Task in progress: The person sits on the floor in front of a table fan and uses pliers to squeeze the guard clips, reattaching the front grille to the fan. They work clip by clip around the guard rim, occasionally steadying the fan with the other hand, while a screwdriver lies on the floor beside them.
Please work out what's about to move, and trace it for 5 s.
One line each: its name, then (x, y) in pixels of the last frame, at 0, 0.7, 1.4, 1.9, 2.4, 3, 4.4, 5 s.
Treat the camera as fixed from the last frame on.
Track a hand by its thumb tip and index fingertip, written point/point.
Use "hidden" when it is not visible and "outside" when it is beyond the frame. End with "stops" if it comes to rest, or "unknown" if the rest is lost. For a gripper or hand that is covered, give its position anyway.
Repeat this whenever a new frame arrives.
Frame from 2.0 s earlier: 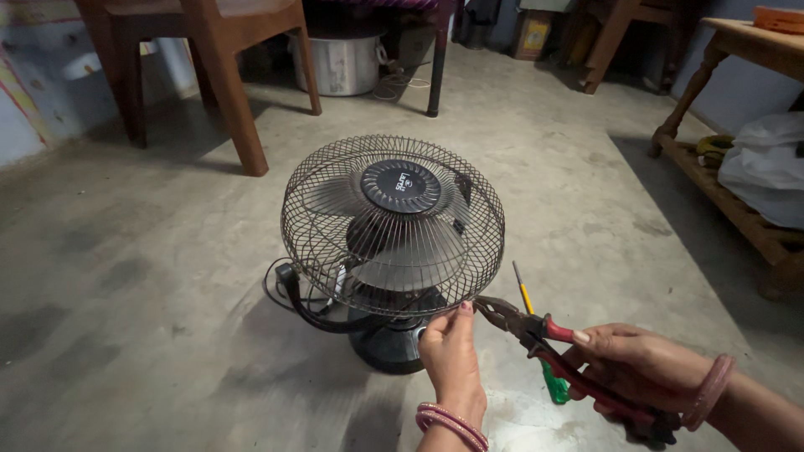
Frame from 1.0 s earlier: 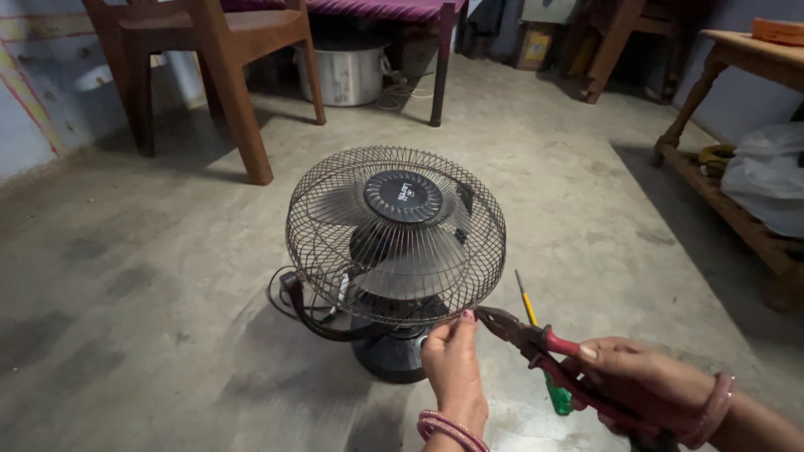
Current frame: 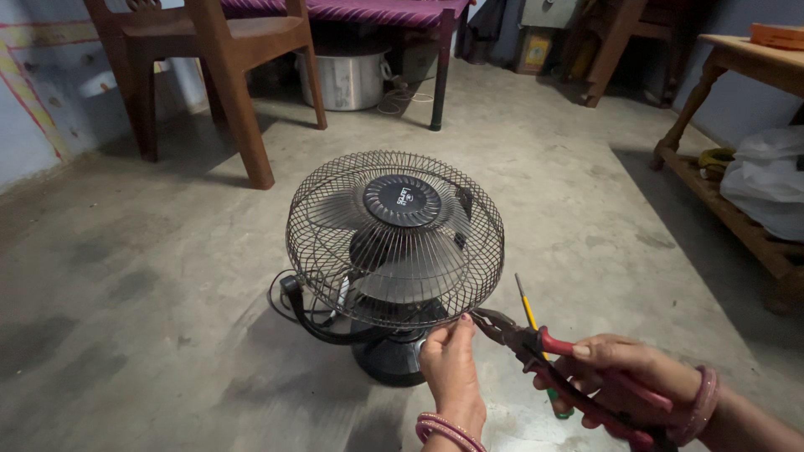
red-handled pliers: (546, 359) (548, 355) (540, 353) (543, 350) (546, 341) (546, 339) (548, 384) (531, 385)
right hand: (576, 345)/(539, 380) (573, 340)/(592, 370) (556, 387)/(572, 395) (557, 387)/(570, 382) (585, 372)/(577, 356) (579, 368)/(565, 344) (567, 421)/(590, 429) (560, 384)/(541, 413)

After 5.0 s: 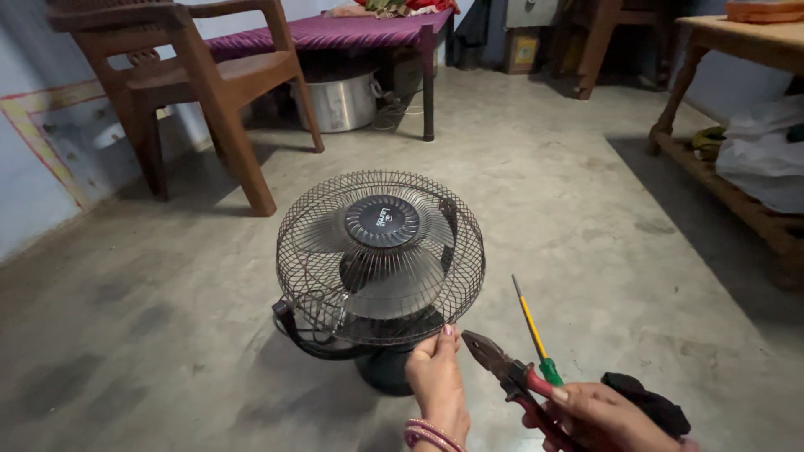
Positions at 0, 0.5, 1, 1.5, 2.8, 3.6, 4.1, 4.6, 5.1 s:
red-handled pliers: (525, 387) (519, 386) (512, 392) (508, 386) (508, 386) (507, 387) (506, 390) (507, 387) (508, 381)
left hand: (448, 329)/(455, 330) (449, 331)/(457, 339) (509, 383)/(501, 371) (504, 386)/(488, 365) (504, 383)/(489, 368) (502, 388)/(490, 369) (499, 389)/(488, 368) (499, 388)/(493, 365) (502, 385)/(503, 367)
right hand: (551, 384)/(538, 414) (549, 389)/(558, 432) (545, 391)/(531, 402) (538, 373)/(525, 383) (535, 375)/(521, 384) (534, 377)/(519, 395) (532, 376)/(512, 398) (531, 382)/(515, 396) (521, 400)/(519, 395)

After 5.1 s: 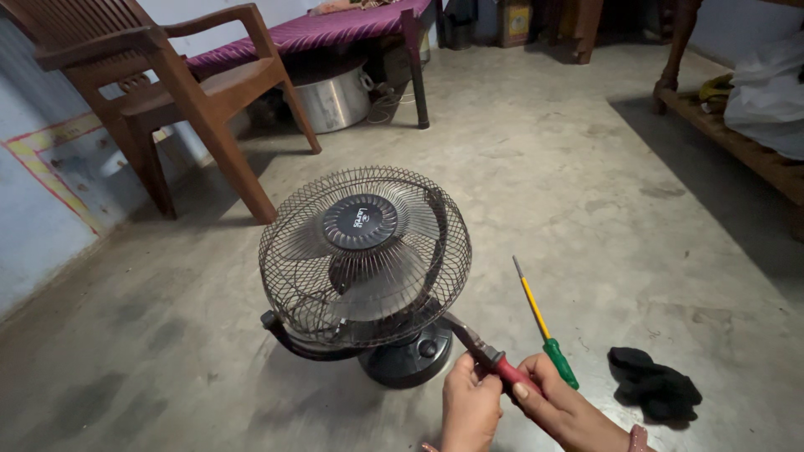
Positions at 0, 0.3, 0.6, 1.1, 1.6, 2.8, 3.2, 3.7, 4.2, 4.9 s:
red-handled pliers: (502, 369) (503, 367) (510, 356) (519, 343) (524, 341) (517, 360) (515, 366) (533, 376) (526, 369) (521, 394)
left hand: (497, 374)/(498, 355) (497, 373)/(500, 358) (505, 369)/(509, 351) (509, 324)/(506, 339) (508, 317)/(509, 335) (502, 323)/(508, 336) (513, 333)/(512, 332) (536, 350)/(528, 342) (514, 348)/(498, 353) (441, 351)/(445, 350)
right hand: (515, 387)/(515, 382) (517, 395)/(518, 378) (520, 394)/(526, 358) (532, 374)/(537, 354) (549, 376)/(535, 351) (552, 411)/(543, 401) (551, 425)/(539, 408) (534, 403)/(552, 369) (531, 398)/(550, 400) (518, 406)/(526, 393)

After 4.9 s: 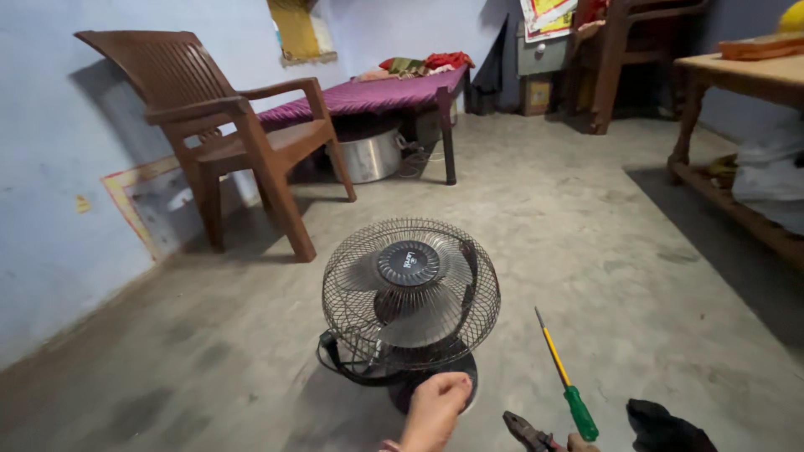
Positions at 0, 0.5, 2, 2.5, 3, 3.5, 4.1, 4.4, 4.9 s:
red-handled pliers: (538, 439) hidden hidden hidden hidden hidden hidden (497, 426) (497, 426)
left hand: (467, 384)/(470, 384) (371, 360)/(376, 360) (535, 343)/(535, 345) (549, 369)/(551, 371) (553, 390)/(553, 392) (550, 385)/(549, 388) (515, 356)/(515, 357) (426, 322)/(430, 321) (442, 372)/(444, 367)
right hand: (535, 451)/(543, 439) (523, 402)/(527, 389) (654, 384)/(652, 379) (658, 392)/(660, 391) (680, 410)/(679, 402) (683, 393)/(683, 397) (626, 344)/(622, 352) (587, 334)/(587, 343) (599, 387)/(602, 393)

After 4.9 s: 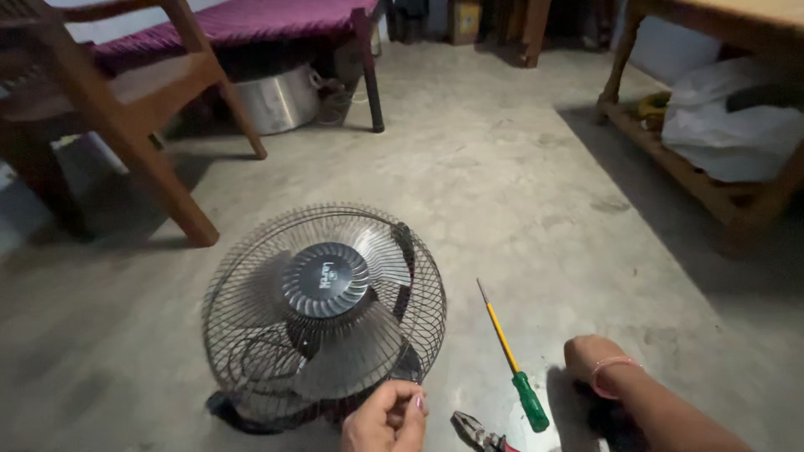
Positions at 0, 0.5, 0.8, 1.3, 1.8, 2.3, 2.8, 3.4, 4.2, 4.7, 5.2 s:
black table fan: (325, 320) (325, 320) (325, 320) (325, 320) (325, 320) (325, 320) (333, 327) (339, 325) (352, 310) (349, 311) (343, 311)
left hand: (415, 405)/(416, 396) (425, 432)/(421, 428) (427, 440)/(422, 436) outside/(418, 449) (282, 412)/(289, 404) (215, 395)/(222, 384) (251, 419)/(248, 402) (313, 433)/(296, 406) (391, 400)/(367, 376) (221, 347)/(232, 342) (218, 302)/(246, 313)
right hand: (579, 362)/(582, 365) (563, 366)/(570, 366) (569, 366)/(571, 364) (569, 374)/(574, 366) (496, 325)/(503, 314) (461, 339)/(454, 317) (460, 299)/(452, 287) (464, 280)/(457, 267) (471, 307)/(464, 297) (477, 276)/(476, 270) (470, 304)/(468, 298)

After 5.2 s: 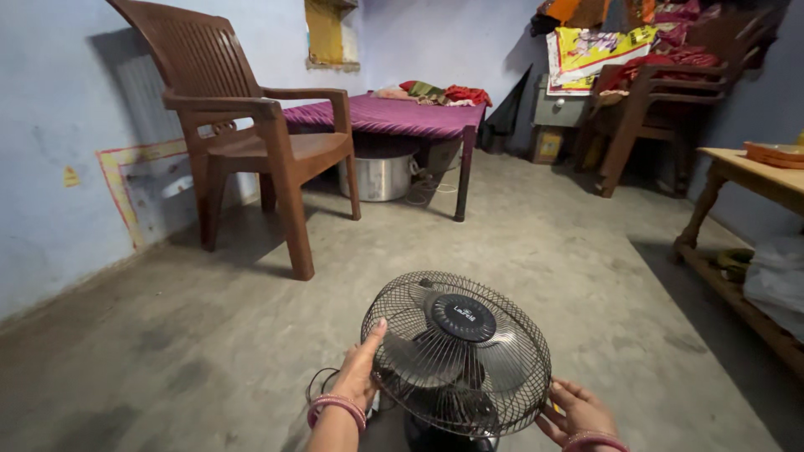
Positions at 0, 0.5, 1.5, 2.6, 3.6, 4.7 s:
black table fan: (456, 358) (458, 359) (463, 389) (464, 392) (461, 388) (461, 372)
left hand: (381, 320)/(378, 338) (391, 338)/(384, 354) (460, 416)/(426, 441) outside outside (352, 361)/(352, 357)
right hand: (555, 385)/(552, 381) (562, 366)/(556, 361) (540, 394)/(535, 388) outside/(546, 443) outside (541, 316)/(536, 320)

